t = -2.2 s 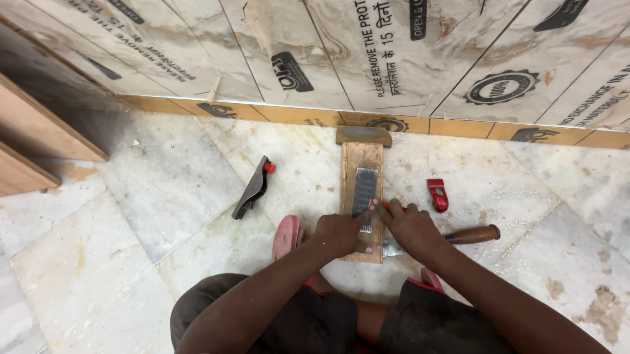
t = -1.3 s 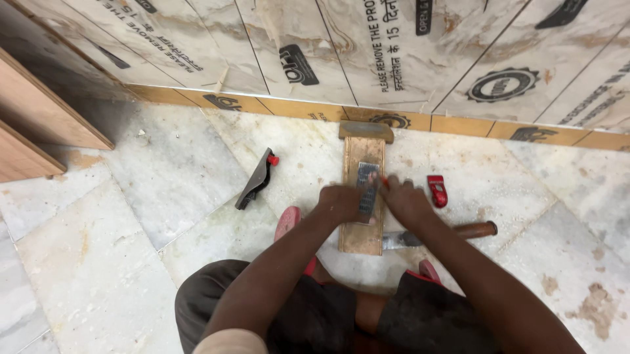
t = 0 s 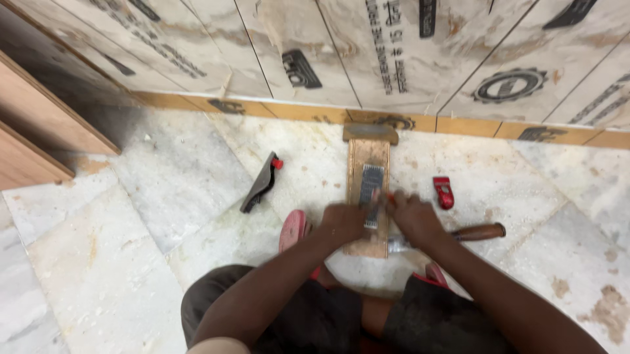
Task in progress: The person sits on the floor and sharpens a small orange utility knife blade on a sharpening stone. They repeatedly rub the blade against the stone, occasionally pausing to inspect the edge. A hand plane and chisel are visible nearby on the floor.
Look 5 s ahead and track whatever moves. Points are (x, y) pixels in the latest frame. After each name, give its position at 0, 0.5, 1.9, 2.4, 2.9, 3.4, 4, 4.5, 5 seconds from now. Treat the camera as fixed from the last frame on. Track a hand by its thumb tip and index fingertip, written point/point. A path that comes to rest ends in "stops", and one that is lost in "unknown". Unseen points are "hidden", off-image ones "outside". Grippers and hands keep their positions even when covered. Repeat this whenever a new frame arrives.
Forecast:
small orange steel blade: (387, 198) (387, 205) (389, 213) (388, 217) (389, 213) (388, 214) (419, 201) (409, 243) (408, 249)
left hand: (371, 244)/(373, 203) (372, 250)/(374, 208) (376, 256)/(379, 213) (374, 260)/(377, 218) (375, 254)/(378, 212) (375, 259)/(375, 217) (390, 197)/(382, 173) (391, 227)/(399, 213) (391, 233)/(398, 222)
right hand: (400, 216)/(383, 193) (403, 227)/(381, 199) (405, 228)/(384, 204) (407, 231)/(385, 207) (409, 229)/(385, 202) (406, 232)/(385, 205) (418, 207)/(410, 182) (410, 250)/(396, 218) (409, 257)/(393, 230)

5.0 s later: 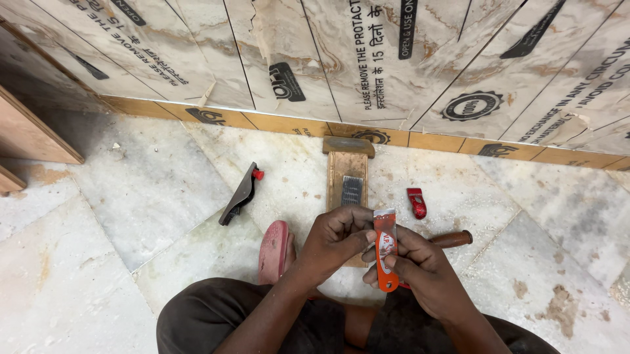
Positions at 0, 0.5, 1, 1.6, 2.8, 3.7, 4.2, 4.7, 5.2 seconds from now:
small orange steel blade: (386, 250) (387, 252) (385, 253) (372, 213) (360, 207) (360, 217) (362, 213) (362, 222) (361, 219)
left hand: (371, 234)/(377, 224) (369, 235)/(375, 228) (368, 235)/(368, 230) (356, 214)/(354, 208) (355, 203)/(324, 164) (353, 212)/(332, 171) stops
right hand: (387, 257)/(372, 232) (388, 255)/(373, 232) (387, 255)/(372, 232) (374, 225)/(371, 203) (372, 216)/(357, 202) (367, 222)/(353, 211) (368, 220)/(353, 207) (368, 226)/(355, 217) (371, 222)/(355, 210)

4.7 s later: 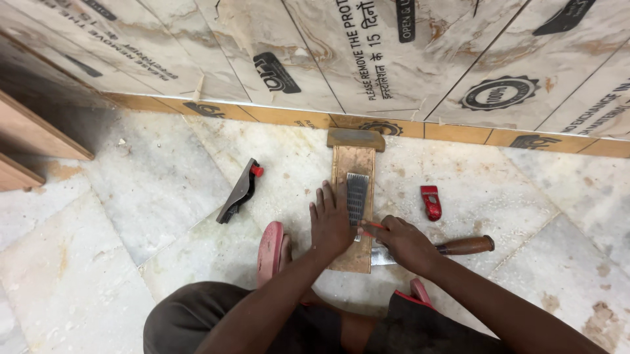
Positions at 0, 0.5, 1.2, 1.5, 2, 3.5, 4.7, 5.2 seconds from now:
small orange steel blade: (371, 226) (369, 222) (373, 191) (372, 220) (370, 210) (390, 247) (371, 262) (362, 262)
left hand: (361, 220)/(340, 175) (362, 215)/(340, 170) (367, 191)/(339, 146) (366, 214)/(340, 165) (367, 205)/(337, 157) (373, 226)/(377, 225) (351, 221)/(363, 238) (356, 216)/(370, 235)
right hand: (376, 231)/(363, 220) (380, 226)/(364, 212) (384, 208)/(368, 194) (383, 224)/(364, 208) (391, 215)/(363, 201) (410, 234)/(386, 221) (387, 261)/(372, 248) (373, 261)/(368, 256)

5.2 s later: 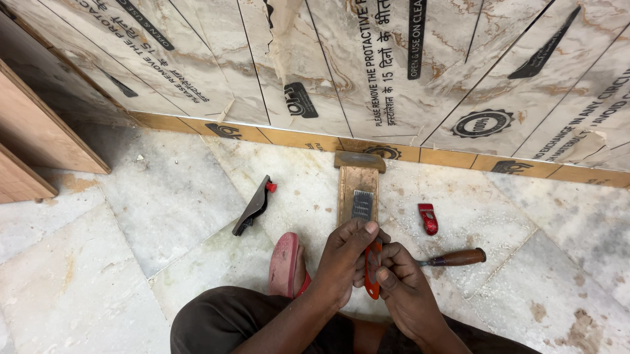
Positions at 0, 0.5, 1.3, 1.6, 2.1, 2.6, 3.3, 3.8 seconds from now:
small orange steel blade: (373, 265) (373, 266) (394, 255) (385, 258) (385, 259) (388, 256) (373, 232) (367, 232)
left hand: (370, 223)/(380, 241) (375, 226)/(375, 241) (375, 227)/(380, 235) (376, 229)/(370, 245) (380, 233)/(371, 247) (375, 231)/(369, 233) (356, 261)/(364, 234) (357, 260)/(360, 238)
right hand: (383, 266)/(376, 263) (384, 265)/(377, 264) (382, 255)/(392, 247) (373, 260)/(386, 258) (373, 261)/(385, 260) (378, 253)/(388, 249) (373, 240)/(376, 226) (390, 249)/(364, 231)

